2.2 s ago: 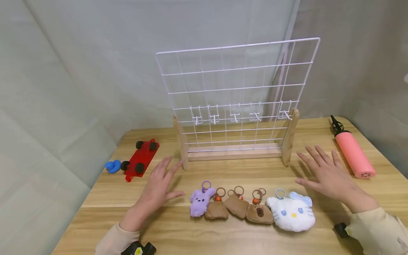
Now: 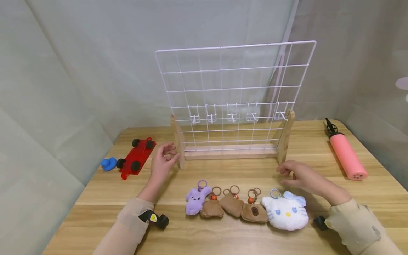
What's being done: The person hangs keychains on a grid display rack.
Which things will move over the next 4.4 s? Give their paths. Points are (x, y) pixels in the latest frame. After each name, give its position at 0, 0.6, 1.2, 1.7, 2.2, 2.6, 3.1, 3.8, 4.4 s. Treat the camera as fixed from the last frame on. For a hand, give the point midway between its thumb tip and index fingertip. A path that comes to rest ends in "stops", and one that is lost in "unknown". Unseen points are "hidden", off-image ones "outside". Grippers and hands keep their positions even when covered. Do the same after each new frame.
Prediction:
white Hello Kitty plush keychain: (287, 213) (287, 213) (287, 213) (287, 215) (287, 215) (287, 215) (287, 214) (286, 214) (284, 198)
right hand: (273, 178) (269, 188) (268, 192) (269, 193) (270, 194) (271, 193) (273, 190) (280, 182) (283, 174)

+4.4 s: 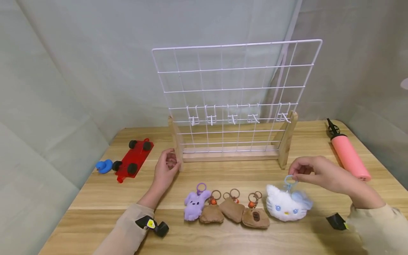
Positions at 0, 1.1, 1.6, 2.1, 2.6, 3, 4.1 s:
white Hello Kitty plush keychain: (288, 204) (288, 179) (286, 160) (284, 145) (283, 146) (281, 146) (279, 145)
right hand: (286, 178) (292, 159) (292, 139) (290, 123) (287, 121) (284, 121) (293, 119)

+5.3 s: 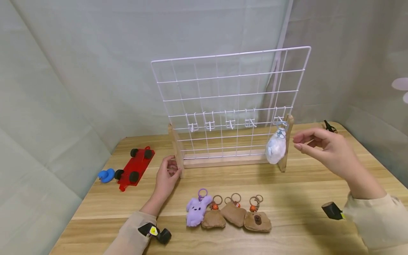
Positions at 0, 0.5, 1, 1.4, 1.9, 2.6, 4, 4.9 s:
right hand: (290, 144) (281, 158) (268, 173) (262, 180) (253, 192) (248, 199) stops

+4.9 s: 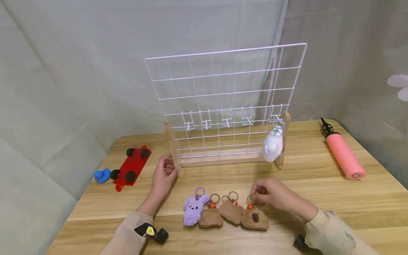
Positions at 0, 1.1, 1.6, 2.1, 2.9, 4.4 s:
brown capybara plush keychain: (255, 220) (256, 217) (252, 208) (252, 200) (249, 175) (252, 146)
right hand: (246, 198) (249, 192) (249, 186) (248, 179) (248, 157) (249, 126)

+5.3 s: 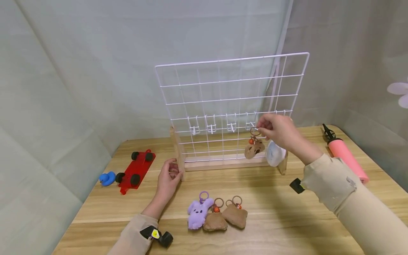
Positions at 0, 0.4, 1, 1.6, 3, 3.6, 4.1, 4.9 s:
right hand: (252, 130) (251, 130) (251, 129) (255, 128) (255, 143) (249, 162) (240, 176) (233, 190)

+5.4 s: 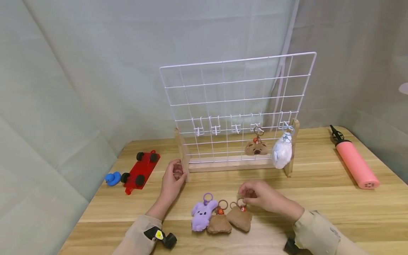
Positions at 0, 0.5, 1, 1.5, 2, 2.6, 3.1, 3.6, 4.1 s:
right hand: (235, 199) (235, 202) (236, 203) (238, 203) (238, 203) (238, 201) (237, 199) (240, 194) (241, 192)

